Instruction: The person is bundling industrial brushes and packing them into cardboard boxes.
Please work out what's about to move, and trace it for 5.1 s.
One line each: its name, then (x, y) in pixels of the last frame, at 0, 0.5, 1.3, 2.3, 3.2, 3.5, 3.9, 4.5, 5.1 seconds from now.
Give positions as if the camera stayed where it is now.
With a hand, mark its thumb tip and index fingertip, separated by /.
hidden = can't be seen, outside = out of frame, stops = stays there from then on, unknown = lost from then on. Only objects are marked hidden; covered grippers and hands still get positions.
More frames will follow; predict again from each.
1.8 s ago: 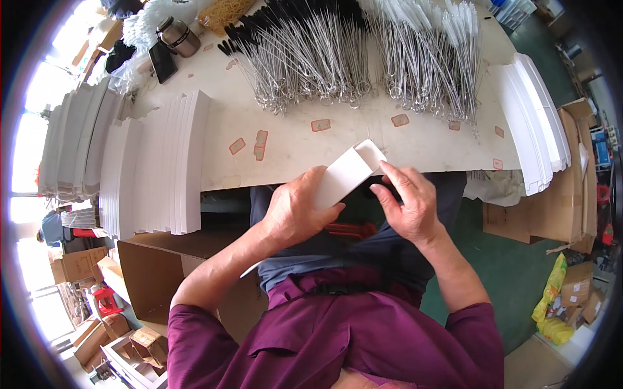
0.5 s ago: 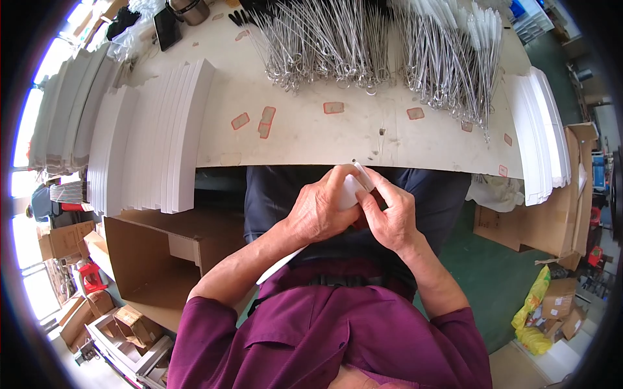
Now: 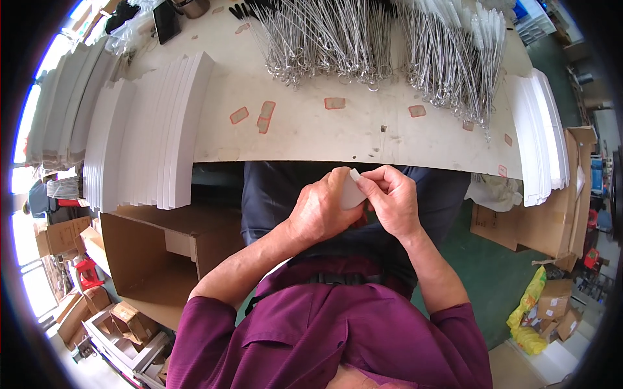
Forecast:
long white cardboard box: (326, 214) (330, 215) (329, 211) (317, 143) (316, 135) (311, 132) stops
set of black-bristled wire brushes: hidden hidden hidden hidden (292, 29) (281, 10) outside outside (424, 92)
left hand: (360, 204)/(348, 171) (358, 209)/(349, 176) (355, 202)/(345, 171) (316, 158)/(315, 118) (302, 59)/(301, 58) (279, 23)/(281, 22) outside unknown
right hand: (359, 179)/(361, 180) (365, 178)/(366, 187) (352, 193)/(356, 171) (408, 132)/(419, 111) (394, 138)/(403, 121) (386, 112)/(393, 90) (300, 58)/(306, 29) (317, 62)/(322, 43) (454, 70)/(382, 43)

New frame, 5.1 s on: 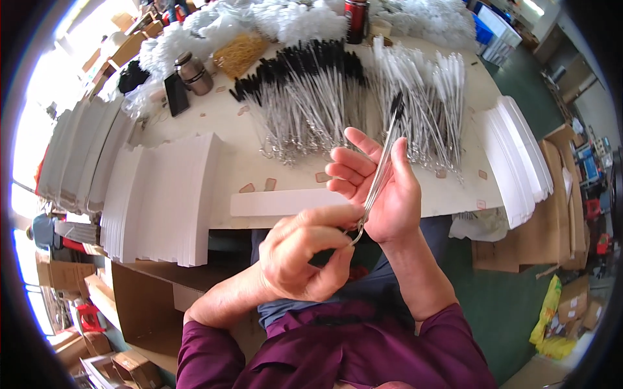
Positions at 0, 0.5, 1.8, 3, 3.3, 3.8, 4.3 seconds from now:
set of black-bristled wire brushes: (382, 165) (458, 159) (435, 158) (402, 130) (340, 168) (352, 212) (354, 217)
set of white-bristled wire brushes: hidden hidden (421, 136) (342, 177) (351, 194) (347, 213) (353, 213)
left hand: (338, 239)/(338, 234) (377, 261)/(393, 233) (410, 185)/(406, 181) (242, 105)/(254, 122) (288, 125)/(297, 137) (292, 152)/(292, 157) (314, 198)/(318, 191)
right hand: (410, 137)/(351, 129) (467, 156)/(438, 154) (419, 182)/(416, 189) (407, 133)/(389, 146) (363, 189)/(341, 208) (365, 227)/(351, 239) (369, 229)/(358, 245)

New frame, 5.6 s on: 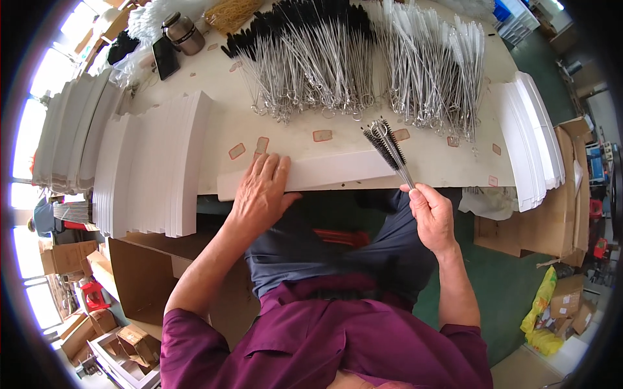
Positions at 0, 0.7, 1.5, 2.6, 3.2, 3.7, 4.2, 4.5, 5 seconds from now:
long white cardboard box: (310, 173) (203, 116) (199, 133) (275, 170) (269, 230) (300, 232) (294, 227) stops
set of black-bristled wire brushes: (401, 170) (341, 197) (329, 200) hidden (360, 209) (368, 209) (356, 203) (351, 203) (349, 201)
set of white-bristled wire brushes: (401, 168) (342, 195) (328, 198) hidden (375, 206) (371, 207) (362, 205) (358, 205) (352, 202)
left hand: (297, 199)/(286, 154) (213, 112)/(228, 102) (215, 129)/(234, 116) (326, 233)/(324, 215) (314, 231)/(311, 204) (340, 232)/(338, 203) (329, 225)/(324, 193) (322, 225)/(315, 194) (329, 228)/(321, 198)
right hand: (413, 190)/(404, 188) (366, 221)/(360, 218) (348, 226)/(342, 228) (350, 216)/(355, 188) (382, 177)/(399, 151) (371, 175)/(371, 178) (368, 202)/(368, 193) (371, 195)/(359, 196) (351, 202)/(358, 192)

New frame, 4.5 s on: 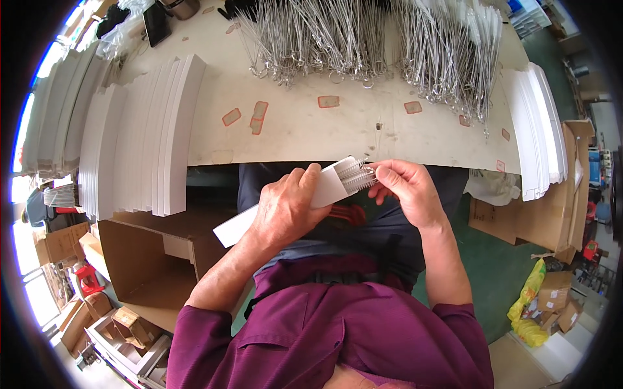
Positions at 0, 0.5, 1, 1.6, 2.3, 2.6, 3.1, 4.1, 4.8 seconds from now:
long white cardboard box: (290, 202) (292, 206) (296, 207) (315, 207) (324, 205) (325, 206) (326, 211) (324, 210) (296, 218)
left hand: (322, 200)/(316, 166) (329, 203)/(323, 170) (334, 203)/(325, 171) (346, 209)/(334, 163) (348, 210)/(344, 171) (347, 211)/(345, 176) (350, 212)/(339, 175) (343, 209)/(333, 175) (311, 219)/(304, 193)
right hand: (378, 170)/(365, 170) (356, 176)/(363, 165) (353, 174)/(359, 170) (359, 190)/(355, 171) (364, 191)/(355, 180) (357, 189)/(354, 180) (350, 184)/(354, 187) (337, 199)/(342, 171) (355, 173)/(355, 149)

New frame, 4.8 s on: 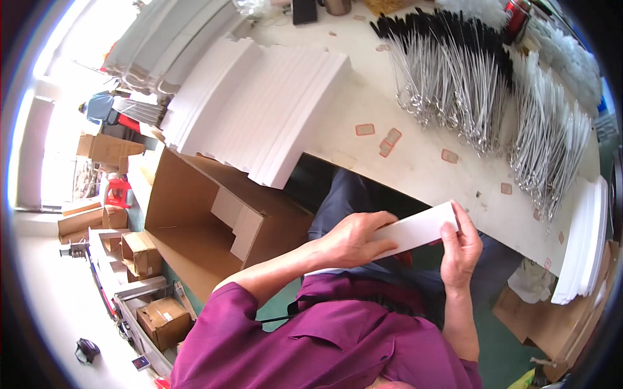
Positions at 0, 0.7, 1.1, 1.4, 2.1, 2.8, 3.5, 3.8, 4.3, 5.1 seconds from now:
long white cardboard box: (385, 241) (213, 93) (219, 92) stops
long white cardboard box: hidden hidden hidden (584, 233) (575, 231) (458, 184) (386, 219) (382, 221) (387, 222) (414, 178)
left hand: (394, 247)/(396, 222) (224, 98)/(218, 91) (277, 111)/(275, 91) (380, 150)/(382, 133) (383, 148)/(387, 136) (425, 224)/(443, 204) (431, 256)/(454, 225) (426, 250)/(446, 221) (427, 241)/(444, 206) (445, 203)/(467, 175)
right hand: (444, 224)/(450, 203) (456, 189)/(453, 187) (485, 214)/(486, 211) (545, 261)/(558, 256) (554, 275)/(567, 278) (481, 252)/(501, 224) (448, 266)/(465, 233) (447, 261)/(476, 230) (456, 248)/(479, 231) (481, 216)/(486, 203)

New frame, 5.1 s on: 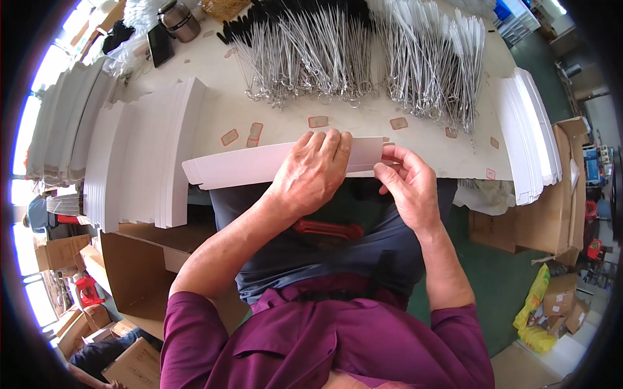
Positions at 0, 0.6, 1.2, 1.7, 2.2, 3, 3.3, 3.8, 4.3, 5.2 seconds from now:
long white cardboard box: (287, 161) (292, 155) (307, 154) (312, 150) (315, 151) (325, 157) (321, 191) (301, 204) (304, 216) (302, 230)
left hand: (339, 169)/(345, 132) (344, 169)/(349, 135) (330, 170)/(329, 131) (326, 169)/(320, 127) (323, 168)/(313, 130) (280, 184)/(262, 143) (293, 218)/(284, 181) (326, 211)/(319, 169) (325, 222)/(318, 178) (336, 221)/(332, 188)
right hand: (378, 164)/(382, 149) (393, 152)/(380, 152) (377, 173)/(375, 135) (372, 168)/(369, 132) (377, 165)/(374, 132) (381, 178)/(395, 137) (392, 186)/(383, 166) (367, 191)/(378, 162) (351, 195)/(356, 182) (340, 207)/(340, 188)

